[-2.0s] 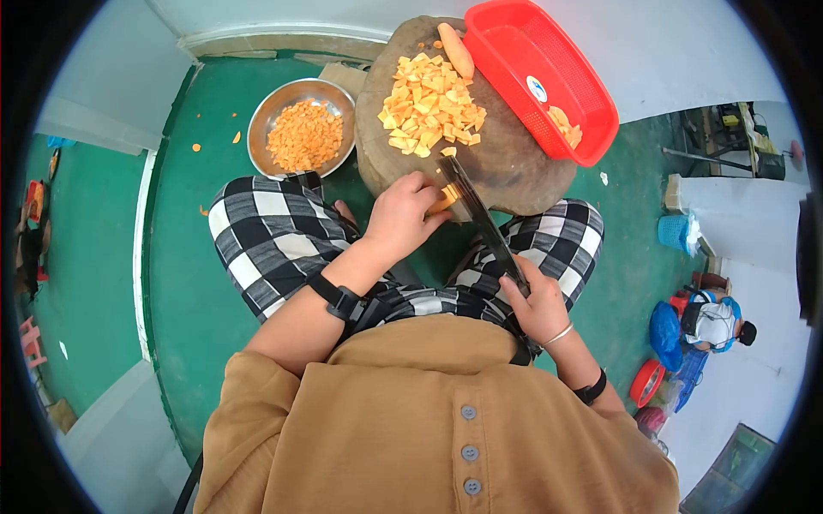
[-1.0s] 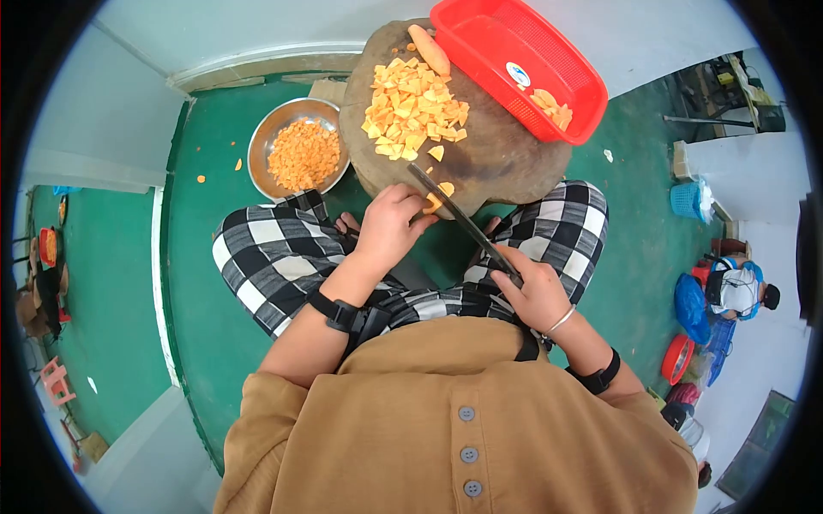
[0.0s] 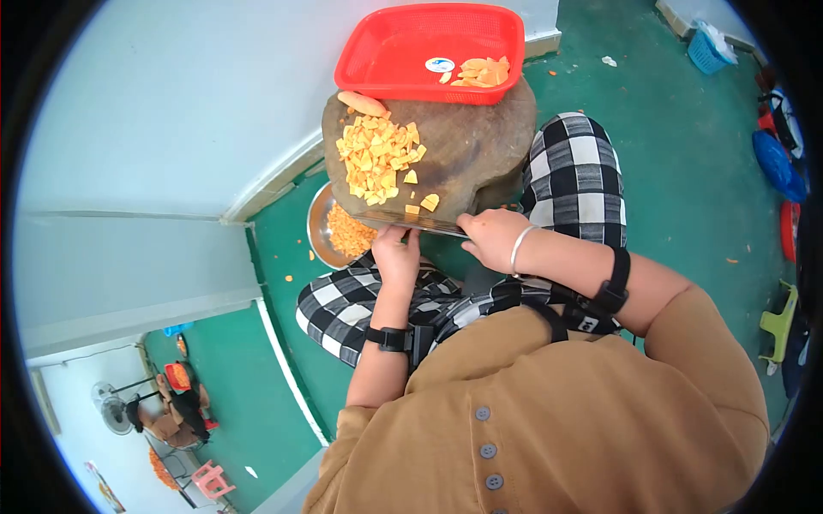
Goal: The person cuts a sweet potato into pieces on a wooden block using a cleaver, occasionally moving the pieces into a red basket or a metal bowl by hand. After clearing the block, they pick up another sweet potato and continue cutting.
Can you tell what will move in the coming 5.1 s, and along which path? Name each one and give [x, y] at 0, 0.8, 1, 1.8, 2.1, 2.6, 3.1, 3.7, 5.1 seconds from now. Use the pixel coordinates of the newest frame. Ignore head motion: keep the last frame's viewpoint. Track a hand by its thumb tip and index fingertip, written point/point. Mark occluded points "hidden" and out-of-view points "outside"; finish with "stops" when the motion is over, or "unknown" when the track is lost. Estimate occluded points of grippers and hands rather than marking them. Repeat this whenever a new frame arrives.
black patterned cleaver: [422, 224] [455, 155] [465, 153] [478, 154] [475, 147] [476, 160] [473, 166] [433, 202] [448, 183]
sweet potato slice: hidden hidden hidden [470, 70] [455, 40] [427, 212] [418, 210] stops
left hand: [416, 229]/[410, 225] [396, 185]/[403, 169] [397, 177]/[399, 164] [471, 70]/[465, 59] [454, 45]/[448, 41] [419, 213]/[421, 205] [417, 223]/[415, 216] [409, 224]/[412, 221] [413, 222]/[405, 212]
right hand: [467, 245]/[477, 233] [495, 196]/[489, 187] [496, 195]/[485, 186] [505, 186]/[493, 175] [507, 190]/[494, 179] [495, 197]/[491, 193] [496, 199]/[501, 199] [484, 226]/[458, 200] [479, 216]/[483, 204]

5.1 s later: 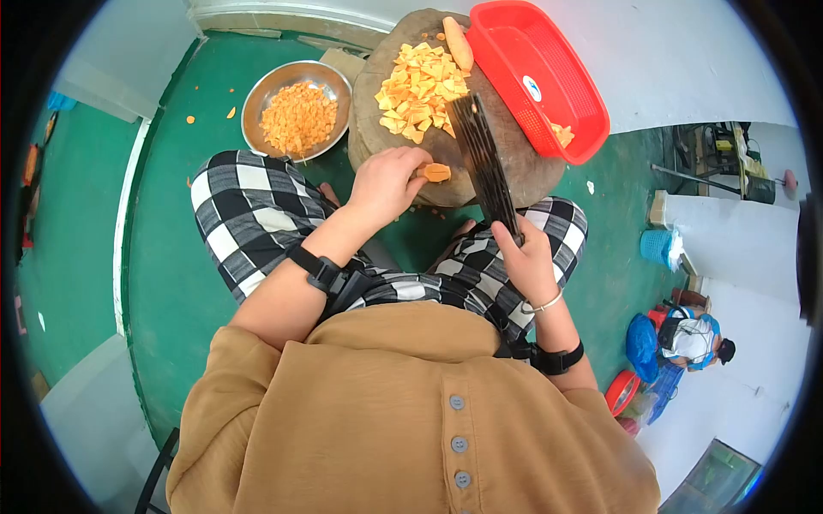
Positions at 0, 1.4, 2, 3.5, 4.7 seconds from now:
black patterned cleaver: [489, 180] [468, 197] [459, 207] [494, 197] [488, 193]
left hand: [419, 178]/[423, 164] [430, 188]/[426, 182] [434, 192]/[428, 186] [454, 145]/[464, 124] [458, 141]/[455, 128]
right hand: [497, 227]/[497, 219] [485, 250]/[492, 231] [486, 255]/[489, 241] [501, 227]/[502, 237] [493, 222]/[493, 229]

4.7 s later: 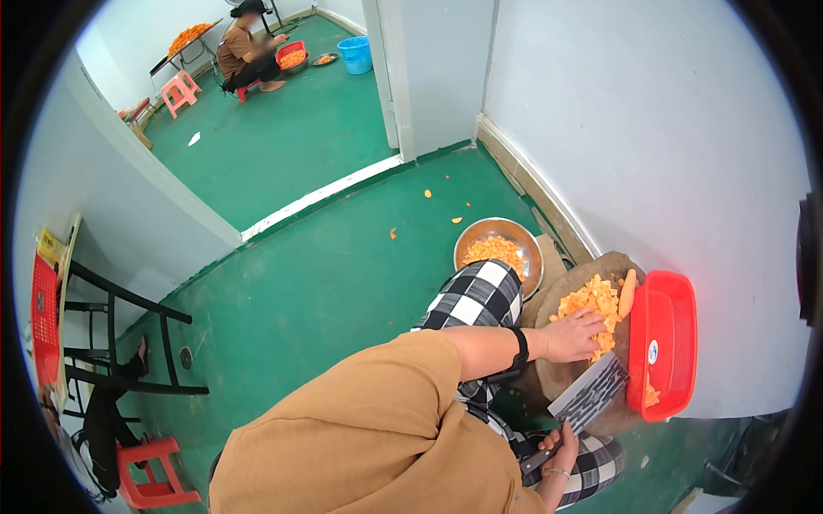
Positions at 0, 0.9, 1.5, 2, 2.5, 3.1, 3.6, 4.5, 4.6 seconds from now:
black patterned cleaver: [580, 402] [593, 421] [598, 431] [598, 425] [590, 416] [567, 415] [560, 416] stops
sweet potato slice: hidden hidden [649, 382] [654, 377] [568, 384] [562, 375] stops
left hand: [588, 358]/[592, 349] [667, 372]/[672, 370] [649, 378]/[651, 377] [650, 377]/[648, 371] [555, 387]/[561, 377] [550, 378]/[554, 376] stops
right hand: [570, 422]/[565, 427] [576, 438]/[573, 434] [585, 451]/[576, 444] [583, 447]/[578, 444] [580, 437]/[577, 437] [548, 457]/[559, 448] [538, 459]/[557, 446] [541, 452]/[559, 439] [540, 452]/[558, 440]

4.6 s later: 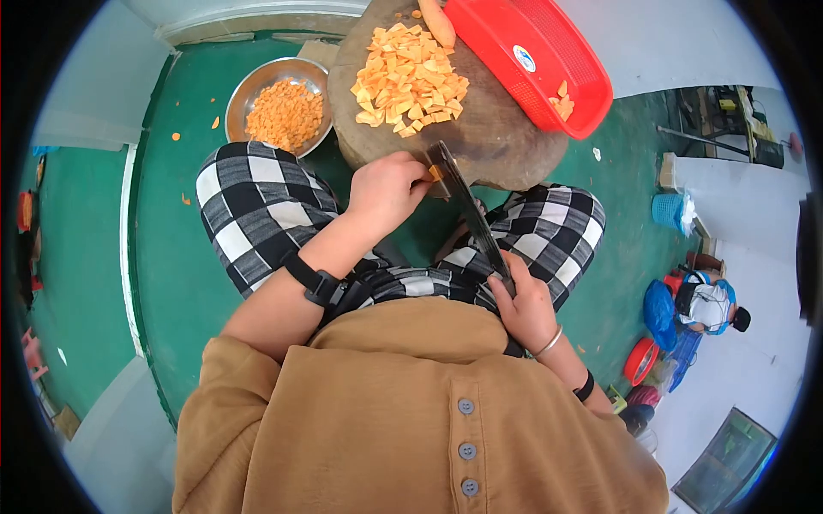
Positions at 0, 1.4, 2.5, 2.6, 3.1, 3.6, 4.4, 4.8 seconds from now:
black patterned cleaver: [471, 216] [522, 195] [526, 196] [532, 197] [547, 203] [546, 205] [522, 202] [519, 214]
sweet potato slice: [435, 173] [450, 161] hidden hidden hidden hidden hidden hidden
sweet potato slice: hidden hidden hidden hidden [562, 108] [585, 83] [446, 184] [437, 175]
left hand: [422, 184]/[425, 180] [446, 172]/[467, 158] [551, 78]/[566, 75] [564, 86]/[569, 79] [552, 106]/[550, 95] [577, 72]/[575, 66] [437, 194]/[441, 172] [436, 198]/[428, 171]
right hand: [493, 280]/[501, 252] [522, 239]/[516, 234] [526, 236]/[513, 226] [531, 236]/[521, 231] [550, 246]/[530, 228] [544, 244]/[533, 235] [533, 238]/[529, 242] [527, 284]/[525, 263]

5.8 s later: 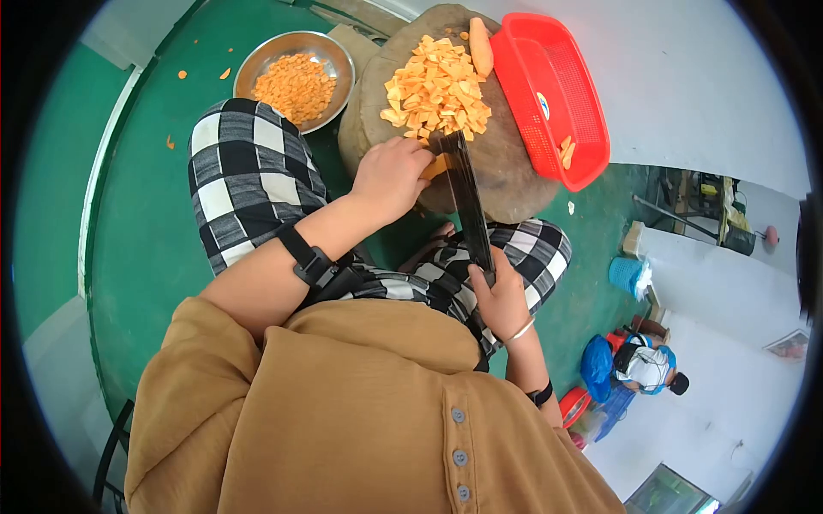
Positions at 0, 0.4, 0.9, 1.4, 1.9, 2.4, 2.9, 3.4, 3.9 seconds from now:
black patterned cleaver: [469, 208] [473, 211] [469, 225] [465, 221] [464, 227] [486, 221] [506, 220] [509, 216] [512, 223]
sweet potato slice: [435, 167] [434, 168] [431, 174] [430, 174] [429, 176] [443, 167] [464, 165] [485, 147] hidden
left hand: [424, 186]/[429, 165] [423, 182]/[427, 160] [424, 187]/[426, 167] [422, 184]/[422, 168] [421, 186]/[422, 172] [418, 170]/[431, 154] [447, 205]/[468, 198] [456, 180]/[479, 177] [573, 148]/[582, 144]
right hand: [473, 268]/[481, 249] [474, 272]/[485, 247] [474, 287]/[482, 266] [471, 283]/[480, 258] [471, 287]/[478, 268] [477, 273]/[481, 262] [499, 248]/[492, 252] [497, 250]/[489, 247] [503, 256]/[495, 249]

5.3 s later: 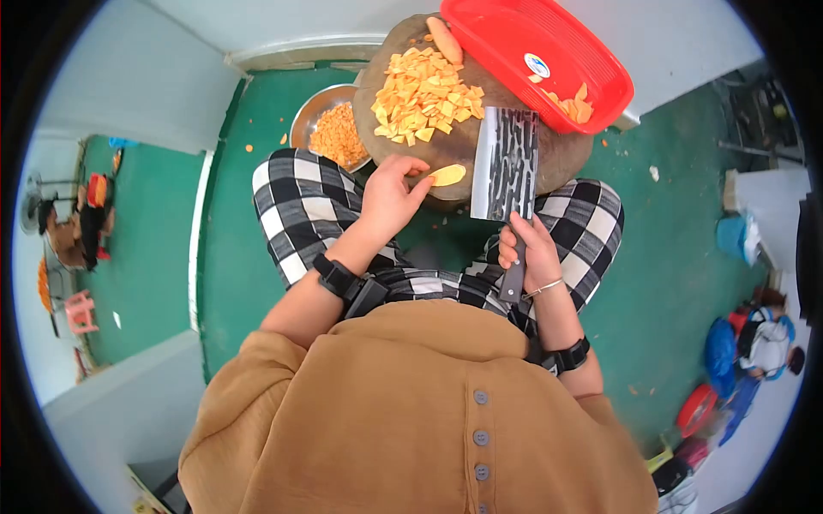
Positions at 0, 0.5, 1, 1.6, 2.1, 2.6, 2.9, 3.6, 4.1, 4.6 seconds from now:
black patterned cleaver: [508, 184] [496, 169] [469, 189] [462, 185] [451, 169] [455, 183] [456, 184] [455, 186] [451, 179] [495, 174]
sweet potato slice: [446, 176] [432, 162] [429, 163] [431, 157] [430, 159] [432, 156] [436, 157] [435, 156] [430, 160] [439, 152]
left hand: [427, 183]/[424, 174] [425, 179]/[428, 168] [423, 175]/[429, 166] [421, 174]/[428, 167] [419, 171]/[423, 162] [423, 173]/[426, 165] [428, 174]/[430, 166] [426, 174]/[426, 168] [423, 174]/[423, 166] [437, 161]/[445, 139]
right hand: [514, 216]/[512, 221] [497, 218]/[502, 218] [487, 235]/[492, 211] [482, 230]/[485, 207] [472, 215]/[479, 195] [481, 228]/[486, 205] [480, 228]/[487, 211] [479, 231]/[484, 214] [471, 220]/[478, 212] [499, 205]/[499, 214]

